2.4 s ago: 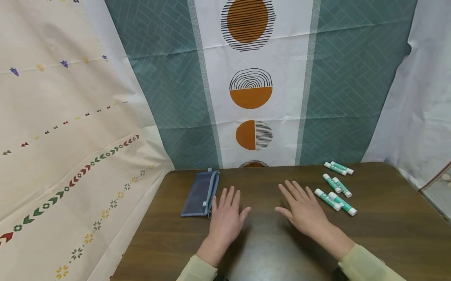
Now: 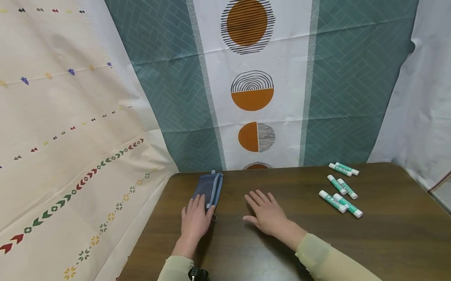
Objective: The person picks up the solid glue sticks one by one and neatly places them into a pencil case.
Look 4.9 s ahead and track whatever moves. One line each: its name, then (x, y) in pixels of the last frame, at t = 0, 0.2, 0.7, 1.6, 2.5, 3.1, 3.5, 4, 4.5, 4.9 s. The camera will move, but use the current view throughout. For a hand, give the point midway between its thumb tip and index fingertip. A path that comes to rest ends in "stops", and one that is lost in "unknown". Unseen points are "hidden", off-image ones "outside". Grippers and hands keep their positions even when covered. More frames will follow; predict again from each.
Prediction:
blue mesh pencil case: (206, 194) (206, 194) (206, 195) (212, 196) (227, 196) (228, 195) (233, 195) (244, 195) (257, 196) (261, 196)
left hand: (206, 202) (205, 202) (203, 203) (211, 207) (224, 207) (227, 207) (231, 208) (242, 209) (255, 211) (259, 211)
right hand: (243, 208) (239, 210) (233, 214) (232, 217) (240, 215) (234, 218) (240, 219) (252, 219) (265, 221) (269, 221)

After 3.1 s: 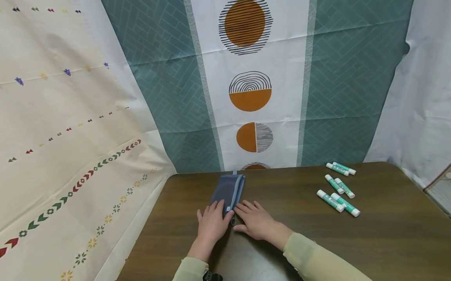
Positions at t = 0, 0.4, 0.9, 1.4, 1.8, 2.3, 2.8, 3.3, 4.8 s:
blue mesh pencil case: (227, 196) (232, 196) (243, 196) (256, 196) (260, 196) stops
left hand: (226, 208) (230, 208) (241, 210) (253, 211) (257, 212) (259, 211) (262, 211) (264, 211) (259, 215)
right hand: (233, 219) (239, 220) (250, 219) (263, 221) (268, 222) (281, 215) (302, 210) (319, 207) (333, 210)

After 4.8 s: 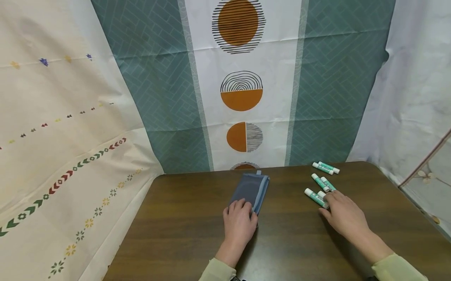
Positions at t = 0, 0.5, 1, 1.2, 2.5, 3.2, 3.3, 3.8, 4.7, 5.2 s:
green and white glue stick: (317, 198) (317, 199) (317, 198) (317, 198) (312, 192) (296, 192) (291, 192) (272, 197) (251, 201) (248, 201)
right hand: (321, 207) (323, 208) (324, 208) (324, 208) (322, 200) (305, 198) (300, 198) (280, 202) (257, 204) (254, 205)

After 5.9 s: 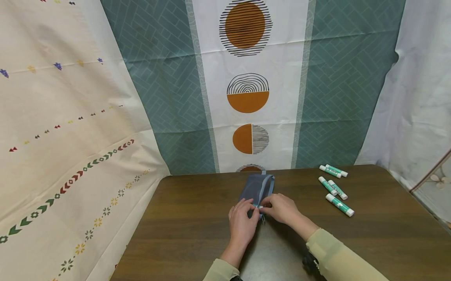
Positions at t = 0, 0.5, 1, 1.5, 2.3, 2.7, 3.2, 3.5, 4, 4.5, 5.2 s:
right hand: (258, 209) (259, 210) (259, 211) (270, 206) (306, 197) (321, 197) (331, 196) (338, 198) (349, 202) (352, 208) (352, 216)

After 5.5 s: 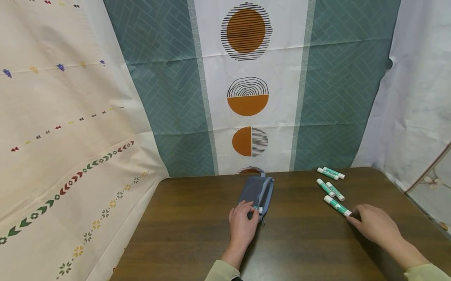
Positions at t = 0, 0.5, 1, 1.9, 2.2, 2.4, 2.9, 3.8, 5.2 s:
green and white glue stick: (338, 206) (338, 206) (337, 206) (335, 203) (331, 200) (328, 200) (318, 198) (296, 195) (269, 202)
right hand: (351, 218) (349, 218) (349, 218) (346, 212) (342, 208) (340, 206) (329, 205) (305, 203) (278, 206)

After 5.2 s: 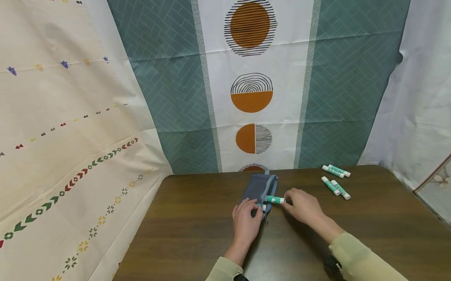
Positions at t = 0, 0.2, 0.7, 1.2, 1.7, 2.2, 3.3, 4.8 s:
green and white glue stick: (273, 200) (271, 200) (267, 202) (262, 202) (259, 202) stops
right hand: (282, 204) (280, 205) (275, 206) (270, 206) (267, 207) (265, 206) (272, 204) (311, 195)

